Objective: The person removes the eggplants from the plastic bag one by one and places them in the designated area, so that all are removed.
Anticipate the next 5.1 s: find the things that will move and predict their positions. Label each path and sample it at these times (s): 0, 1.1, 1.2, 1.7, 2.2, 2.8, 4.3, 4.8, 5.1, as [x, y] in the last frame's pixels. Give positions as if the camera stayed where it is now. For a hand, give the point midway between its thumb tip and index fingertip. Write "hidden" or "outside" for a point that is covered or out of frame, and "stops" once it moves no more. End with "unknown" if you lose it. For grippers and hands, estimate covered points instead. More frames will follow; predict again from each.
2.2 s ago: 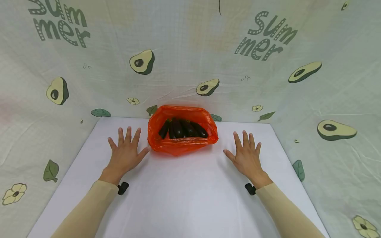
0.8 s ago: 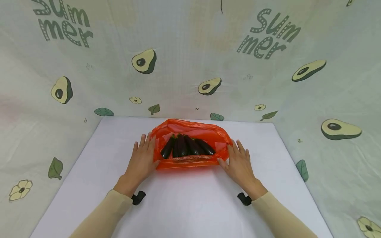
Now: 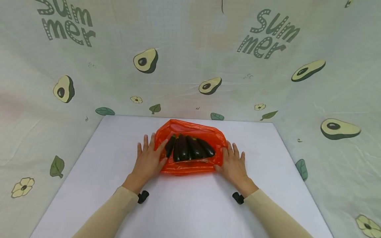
dark purple eggplant: [195, 148] [195, 148] [195, 148] [195, 148] [189, 142] [191, 143] [209, 133] [217, 130] [220, 131]
right hand: [221, 158] [213, 145] [207, 143] [190, 139] [191, 142] [194, 142] [211, 136] [218, 133] [223, 133]

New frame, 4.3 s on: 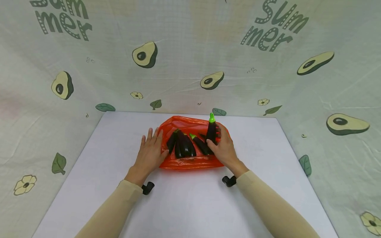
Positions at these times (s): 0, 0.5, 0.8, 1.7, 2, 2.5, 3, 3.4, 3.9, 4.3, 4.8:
dark purple eggplant: [211, 130] [219, 127] [223, 128] [242, 126] [239, 129] [235, 133] stops
right hand: [213, 132] [221, 130] [225, 130] [247, 121] [242, 126] [238, 129] [236, 131] [238, 132] [240, 133] [241, 124] [218, 120]

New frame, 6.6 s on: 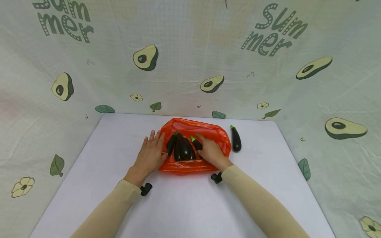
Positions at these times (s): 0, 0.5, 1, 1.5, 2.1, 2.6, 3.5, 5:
dark purple eggplant: [198, 145] [199, 145] [200, 141] [204, 139] [212, 135] [233, 126] [250, 129] [244, 136]
right hand: [197, 143] [200, 144] [201, 141] [203, 138] [212, 132] [235, 122] [253, 126] [247, 134]

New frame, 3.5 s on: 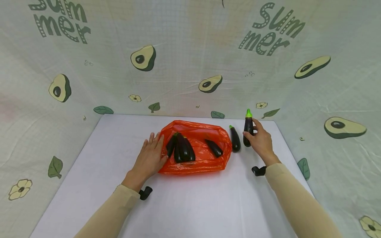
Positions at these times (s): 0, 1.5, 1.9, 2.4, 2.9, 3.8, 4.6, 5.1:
dark purple eggplant: [248, 129] [242, 134] [240, 134] [238, 136] stops
dark purple eggplant: [183, 147] [183, 147] [183, 147] [183, 147] [183, 147] [183, 147] [182, 143] [186, 140]
right hand: [252, 125] [246, 134] [247, 134] [248, 131] [241, 125] [195, 139] [181, 141] [188, 139]

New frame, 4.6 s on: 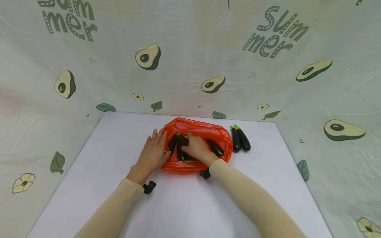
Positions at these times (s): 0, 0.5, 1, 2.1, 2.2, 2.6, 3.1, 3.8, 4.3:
dark purple eggplant: [185, 142] [188, 139] [198, 136] [223, 128] [227, 127] [241, 123] [255, 125] [259, 131] [256, 135]
right hand: [183, 141] [191, 138] [198, 136] [227, 126] [231, 125] [246, 120] [261, 120] [264, 126] [260, 132]

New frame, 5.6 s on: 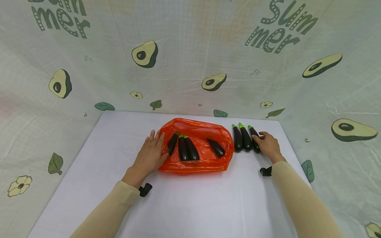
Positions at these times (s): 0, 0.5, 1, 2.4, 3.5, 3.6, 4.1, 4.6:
right hand: [260, 134] [260, 136] [261, 134] [208, 129] [190, 144] [190, 145] [193, 145] [193, 145]

